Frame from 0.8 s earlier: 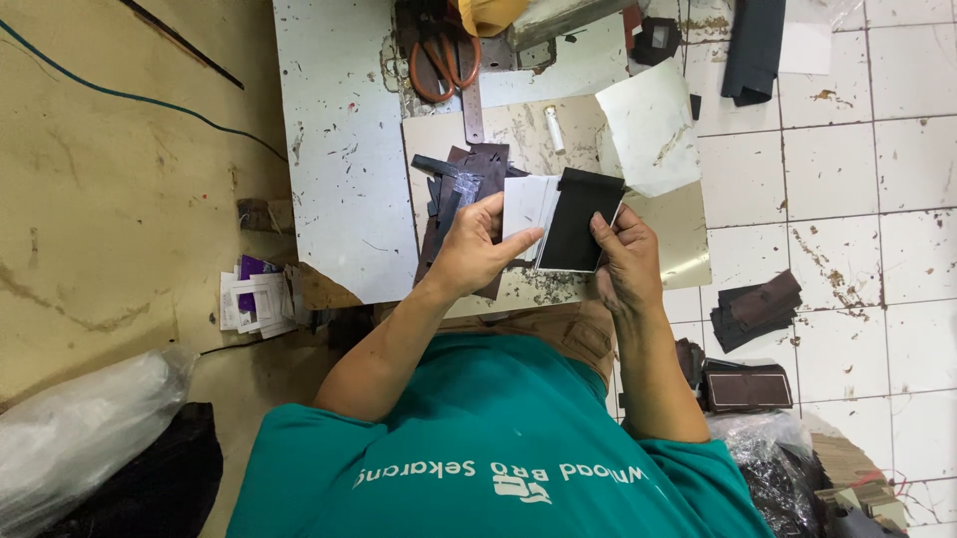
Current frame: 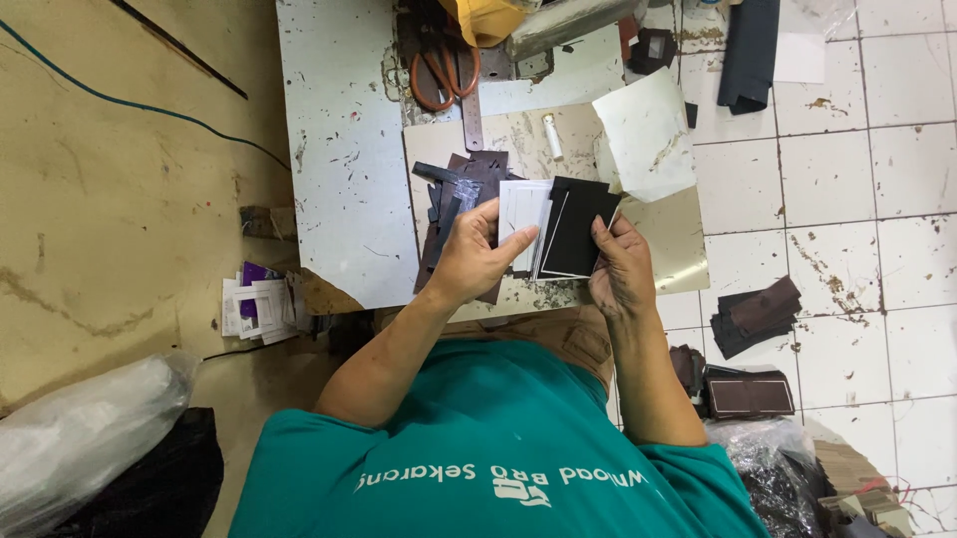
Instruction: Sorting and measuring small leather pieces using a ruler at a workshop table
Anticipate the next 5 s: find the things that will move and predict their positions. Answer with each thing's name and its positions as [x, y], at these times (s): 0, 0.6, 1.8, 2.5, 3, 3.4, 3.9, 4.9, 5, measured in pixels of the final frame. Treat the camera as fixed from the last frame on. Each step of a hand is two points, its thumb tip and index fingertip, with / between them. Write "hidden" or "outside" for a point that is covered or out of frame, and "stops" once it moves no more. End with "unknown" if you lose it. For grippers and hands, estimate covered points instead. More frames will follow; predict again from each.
stack of black leather pieces with white edges: [576, 229] [588, 236] [612, 224] [569, 254] [569, 226] [570, 241] [488, 200] [462, 209] [462, 211]
stack of brown leather pieces with white edges: hidden [562, 206] [562, 206] [562, 206] [562, 206] [562, 206] [562, 206] [550, 221] [549, 223]
white-backed leather pieces: [522, 221] [501, 220] [544, 262] hidden hidden hidden hidden hidden hidden
left hand: [540, 226]/[539, 209] [496, 215]/[502, 179] [532, 266]/[539, 266] [549, 278]/[550, 281] [578, 246]/[561, 198] [572, 240]/[561, 220] [487, 192]/[474, 172] [446, 207]/[434, 191] [448, 206]/[436, 189]
right hand: [594, 213]/[591, 209] [610, 222]/[611, 210] [630, 221]/[575, 200] [584, 217]/[568, 211] [575, 234]/[604, 203] [578, 238]/[604, 197] [569, 229]/[603, 207] [552, 230]/[603, 204] [555, 229]/[602, 205]

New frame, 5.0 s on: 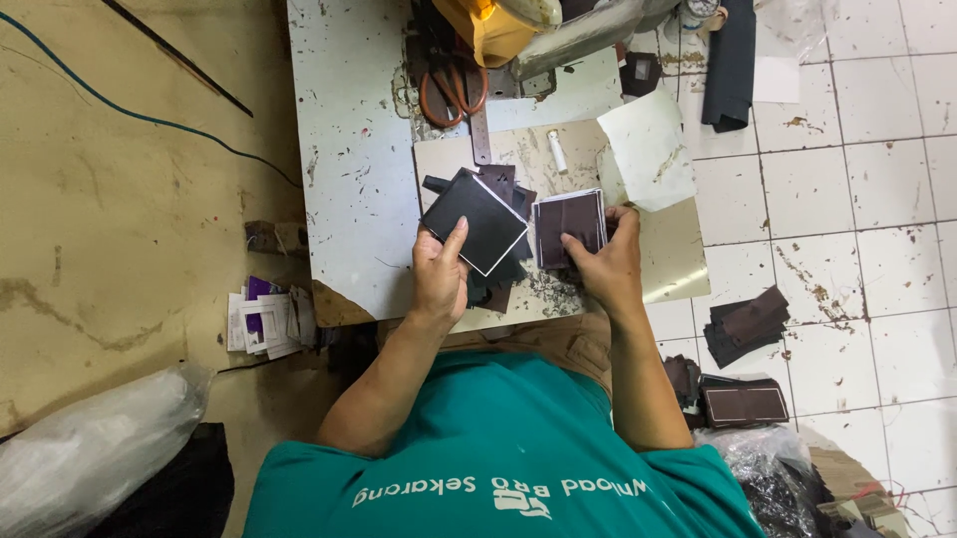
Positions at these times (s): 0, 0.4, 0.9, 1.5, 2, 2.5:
stack of brown leather pieces with white edges: [570, 230] [569, 235] [573, 235] [535, 242] [514, 280] [517, 296]
left hand: [461, 218]/[448, 202] [456, 226]/[445, 212] [459, 221]/[448, 207] [482, 217]/[475, 209] [475, 215]/[475, 216] [480, 221]/[490, 211]
right hand: [563, 240]/[608, 216] [571, 230]/[604, 211] [583, 254]/[589, 224] [557, 231]/[584, 202] [531, 229]/[558, 207] [539, 228]/[557, 210]

